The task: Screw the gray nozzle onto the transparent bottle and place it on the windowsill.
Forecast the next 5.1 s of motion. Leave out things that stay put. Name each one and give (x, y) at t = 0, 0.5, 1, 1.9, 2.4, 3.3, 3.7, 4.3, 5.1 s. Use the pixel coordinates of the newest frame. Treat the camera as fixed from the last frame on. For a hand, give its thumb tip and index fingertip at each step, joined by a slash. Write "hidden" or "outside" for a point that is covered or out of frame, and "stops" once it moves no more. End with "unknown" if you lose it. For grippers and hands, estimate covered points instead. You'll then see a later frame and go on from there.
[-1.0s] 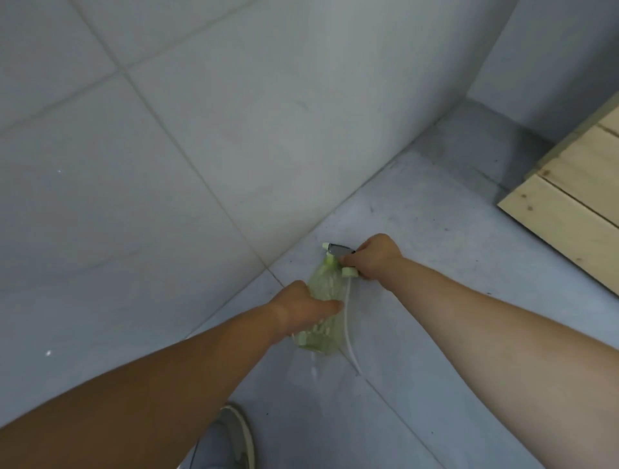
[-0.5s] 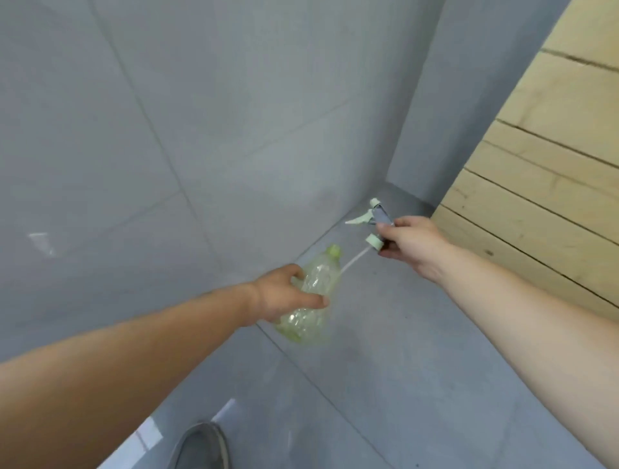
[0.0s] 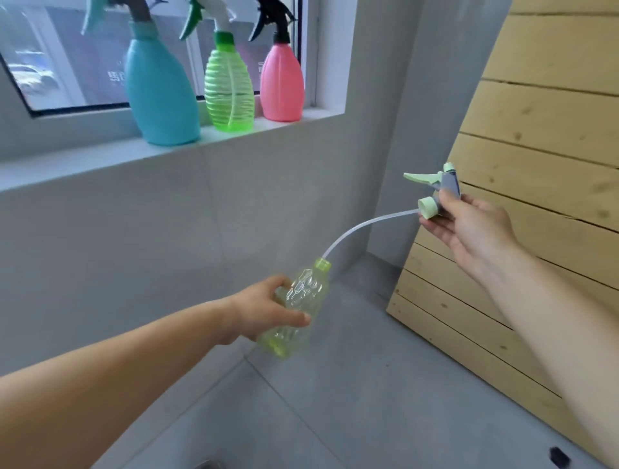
transparent yellow-green bottle: (298, 306) (310, 313) (331, 314) (329, 324) (329, 320) (338, 301) stops
gray spray nozzle with pale green trigger: (446, 188) (468, 198) (390, 229) (389, 240) (394, 231) (399, 224) stops
left hand: (310, 320)/(298, 290) (324, 334)/(310, 293) (342, 333)/(336, 297) (341, 326)/(347, 299) (331, 312)/(346, 313) (352, 312)/(348, 279) (352, 311)/(344, 273) (353, 311)/(347, 270) (354, 309)/(350, 270)
right hand: (439, 192)/(437, 198) (462, 204)/(453, 210) (385, 242)/(380, 237) (374, 266)/(368, 249) (374, 257)/(366, 242) (374, 238)/(377, 240) (374, 238)/(376, 236) (376, 236)/(377, 235) (375, 245)/(375, 231)

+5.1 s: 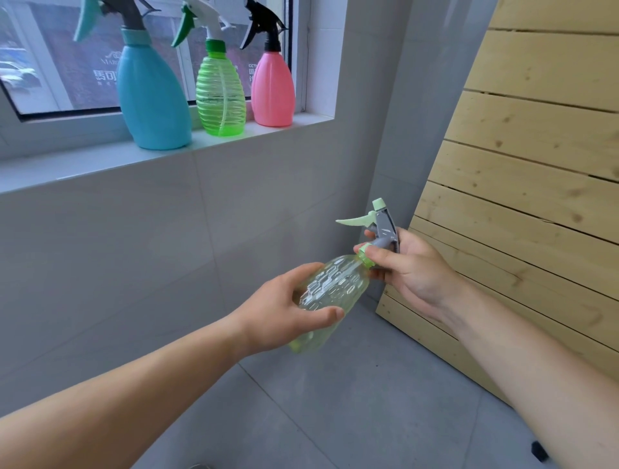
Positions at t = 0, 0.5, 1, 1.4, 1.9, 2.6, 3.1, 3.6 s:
transparent yellow-green bottle: (329, 298) (330, 298) (331, 298) (337, 308) (334, 300) (255, 188) (47, 90) (32, 96)
gray spray nozzle with pale green trigger: (384, 227) (384, 231) (380, 225) (373, 217) (376, 215) (235, 51) outside outside
left hand: (343, 311)/(339, 273) (346, 316)/(329, 267) (349, 312)/(327, 284) (347, 302)/(342, 309) (354, 305)/(325, 298) (243, 191)/(247, 170) (39, 101)/(25, 70) (19, 92)/(0, 68)
right hand: (363, 248)/(363, 235) (361, 245)/(362, 240) (360, 241)/(362, 238) (374, 230)/(360, 233) (372, 229)/(362, 232) (260, 214)/(268, 162) (65, 115)/(82, 62) (51, 115)/(64, 67)

